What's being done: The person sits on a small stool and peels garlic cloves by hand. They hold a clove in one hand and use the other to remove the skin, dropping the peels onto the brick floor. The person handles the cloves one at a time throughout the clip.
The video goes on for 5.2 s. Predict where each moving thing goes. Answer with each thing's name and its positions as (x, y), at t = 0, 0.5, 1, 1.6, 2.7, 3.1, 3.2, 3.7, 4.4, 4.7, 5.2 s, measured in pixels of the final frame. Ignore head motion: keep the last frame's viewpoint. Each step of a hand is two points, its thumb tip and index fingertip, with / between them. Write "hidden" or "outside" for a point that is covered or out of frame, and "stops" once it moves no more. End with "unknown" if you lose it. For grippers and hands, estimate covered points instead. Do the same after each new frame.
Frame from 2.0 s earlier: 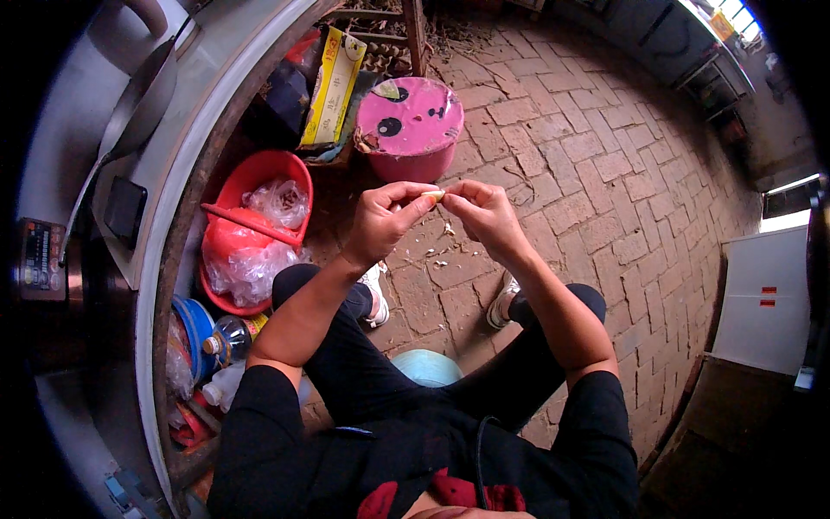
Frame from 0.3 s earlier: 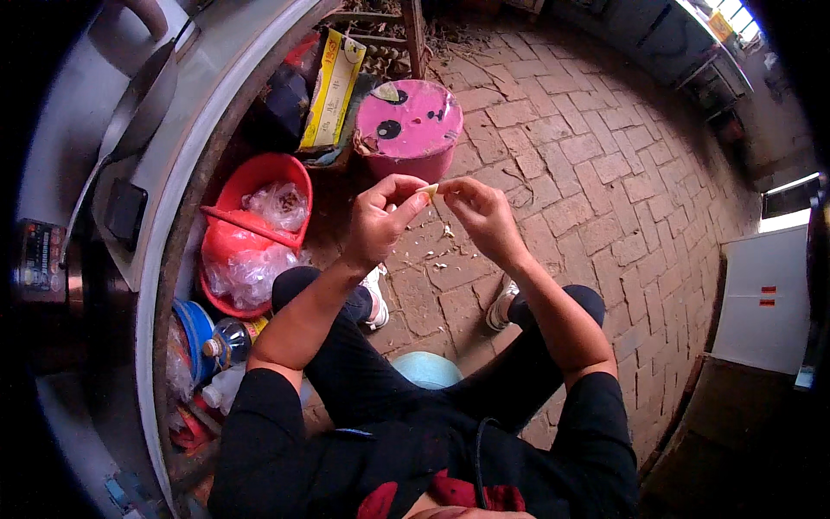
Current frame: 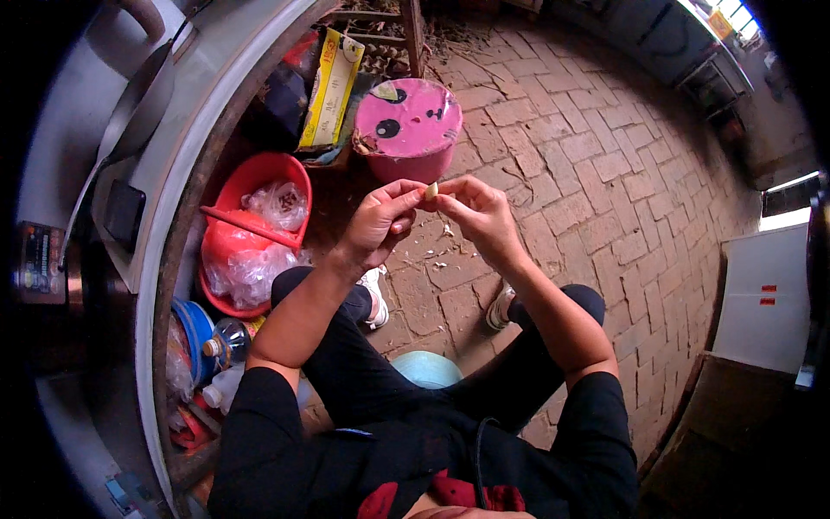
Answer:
right hand: (439, 197)/(435, 194) (444, 195)/(440, 190) (446, 194)/(443, 194) (443, 197)/(443, 191) (445, 194)/(446, 186) (443, 204)/(451, 198) (443, 209)/(452, 203) (447, 196)/(448, 188) (455, 200)/(453, 193) (453, 189)/(431, 177) (456, 181)/(436, 188)

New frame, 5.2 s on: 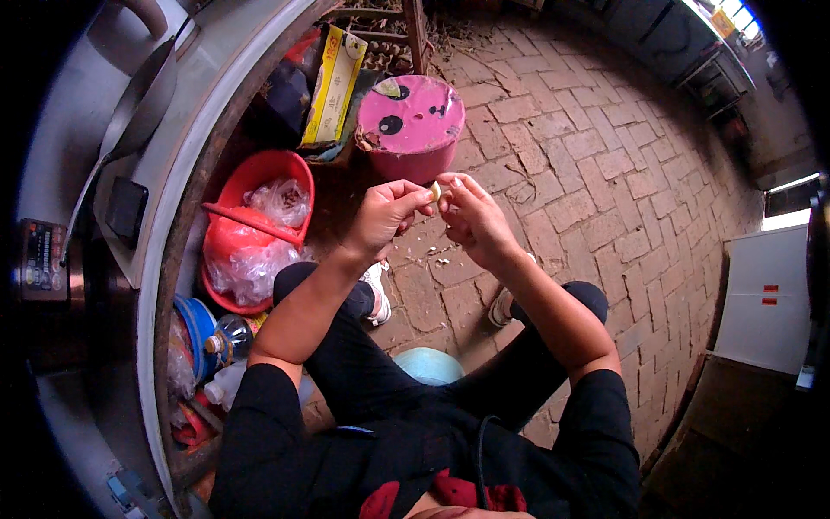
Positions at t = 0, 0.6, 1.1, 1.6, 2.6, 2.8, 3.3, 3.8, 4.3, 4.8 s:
small white garlic clove: hidden hidden hidden hidden hidden hidden (420, 234) (462, 172) (455, 176) (452, 177)
left hand: (425, 191)/(430, 195) (427, 192)/(435, 198) (426, 196)/(434, 201) (427, 187)/(435, 192) (386, 269)/(377, 272) (382, 268)/(377, 270) (419, 233)/(420, 238) (456, 169)/(463, 172) (448, 173)/(453, 170) (445, 174)/(450, 171)
right hand: (460, 176)/(440, 183) (446, 197)/(427, 189) (448, 196)/(437, 196) (450, 184)/(443, 193) (541, 175)/(532, 189) (534, 173)/(525, 188) (506, 193)/(495, 199) (478, 187)/(478, 181) (466, 188)/(467, 180) (457, 188)/(467, 187)

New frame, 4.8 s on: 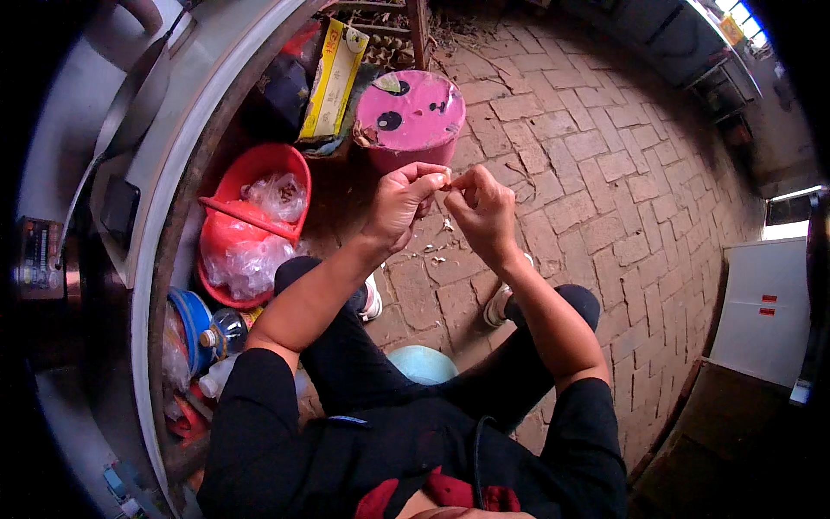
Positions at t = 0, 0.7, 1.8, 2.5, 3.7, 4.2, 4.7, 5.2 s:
small white garlic clove: (446, 179) (440, 180) (447, 185) (444, 192) (438, 189) (437, 192) (447, 192) (430, 174)
left hand: (439, 175)/(444, 172) (431, 179)/(440, 170) (440, 185)/(446, 179) (437, 191)/(451, 190) (436, 193)/(439, 181) (435, 197)/(440, 184) (437, 198)/(441, 185) (424, 178)/(429, 165)
right hand: (451, 191)/(461, 189) (451, 190)/(452, 182) (450, 195)/(461, 191) (482, 170)/(487, 166) (450, 191)/(451, 182) (451, 198)/(452, 190) (456, 192)/(459, 191) (451, 185)/(441, 181)

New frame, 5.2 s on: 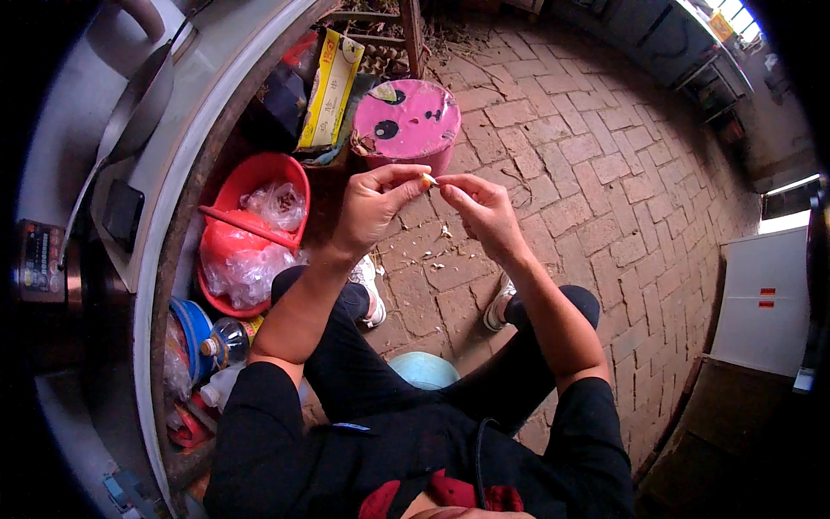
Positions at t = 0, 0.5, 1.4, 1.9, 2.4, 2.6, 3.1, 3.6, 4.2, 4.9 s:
small white garlic clove: (429, 179) (436, 187) (440, 194) (440, 193) (443, 198) (432, 188) (430, 185) (426, 190) (434, 193) (441, 195)
left hand: (424, 183)/(428, 170) (432, 195)/(436, 179) (431, 187)/(440, 182) (435, 192)/(448, 186) (432, 197)/(438, 193) (422, 185)/(430, 182) (418, 177)/(429, 180) (418, 176)/(421, 181) (430, 190)/(426, 186) (440, 200)/(439, 190)
right hand: (449, 190)/(440, 186) (450, 190)/(447, 194) (451, 200)/(452, 199) (449, 194)/(449, 199) (453, 194)/(451, 199) (454, 193)/(452, 196) (455, 194)/(455, 194) (438, 200)/(437, 191) (442, 201)/(442, 196) (451, 197)/(462, 191)

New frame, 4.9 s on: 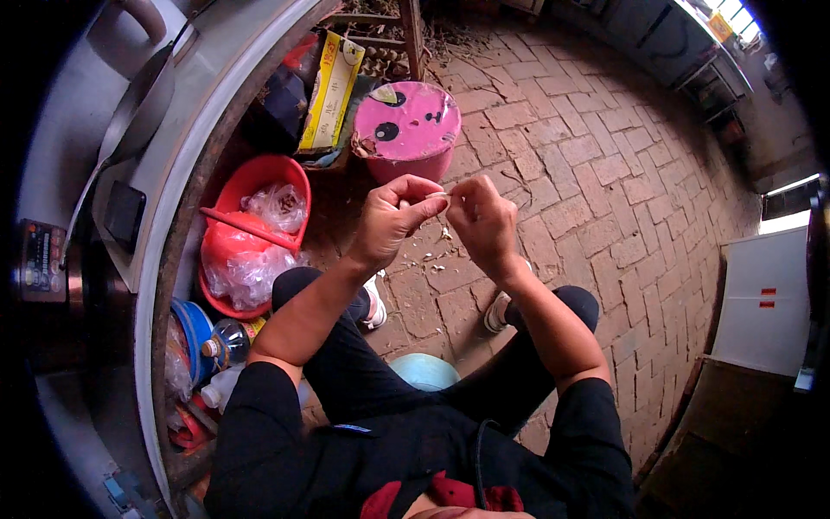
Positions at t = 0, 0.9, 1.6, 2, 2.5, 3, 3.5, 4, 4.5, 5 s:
small white garlic clove: (441, 196) (432, 187) (429, 186) (431, 189) (436, 191) (439, 197) (387, 198) hidden hidden hidden
small pinkish garlic clove: hidden hidden hidden hidden hidden hidden (461, 209) (413, 200) (440, 196) (436, 191)
left hand: (440, 201)/(439, 192) (425, 191)/(435, 179) (423, 190)/(432, 178) (426, 192)/(436, 183) (430, 196)/(441, 180) (437, 207)/(444, 184) (387, 166)/(416, 177) (402, 169)/(441, 179) (425, 190)/(441, 183) (426, 189)/(435, 181)
right hand: (451, 198)/(462, 193) (447, 200)/(446, 192) (455, 194)/(456, 187) (447, 203)/(449, 197) (461, 187)/(470, 183) (455, 182)/(433, 187) (467, 169)/(446, 190) (428, 216)/(424, 197) (441, 199)/(439, 205) (448, 190)/(441, 194)

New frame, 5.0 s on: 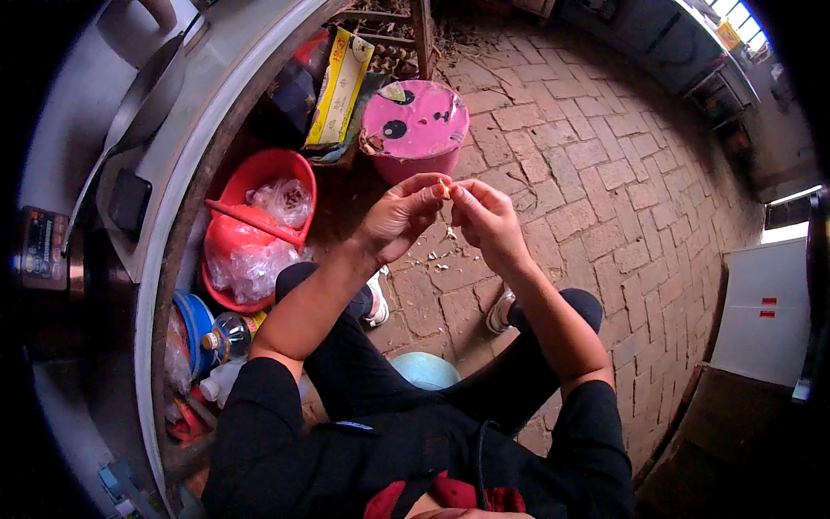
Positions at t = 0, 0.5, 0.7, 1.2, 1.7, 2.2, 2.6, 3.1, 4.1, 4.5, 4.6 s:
left hand: (435, 188)/(445, 179) (429, 183)/(436, 178) (433, 185)/(437, 181) (434, 186)/(440, 184) (440, 191)/(448, 190) (440, 195)/(455, 195) (431, 185)/(440, 186) stops
right hand: (458, 189)/(450, 192) (450, 199)/(451, 192) (449, 203)/(453, 196) (451, 205)/(458, 198) (455, 204)/(462, 199) (472, 185)/(479, 183) (459, 191)/(462, 185) (451, 205)/(456, 199) stops

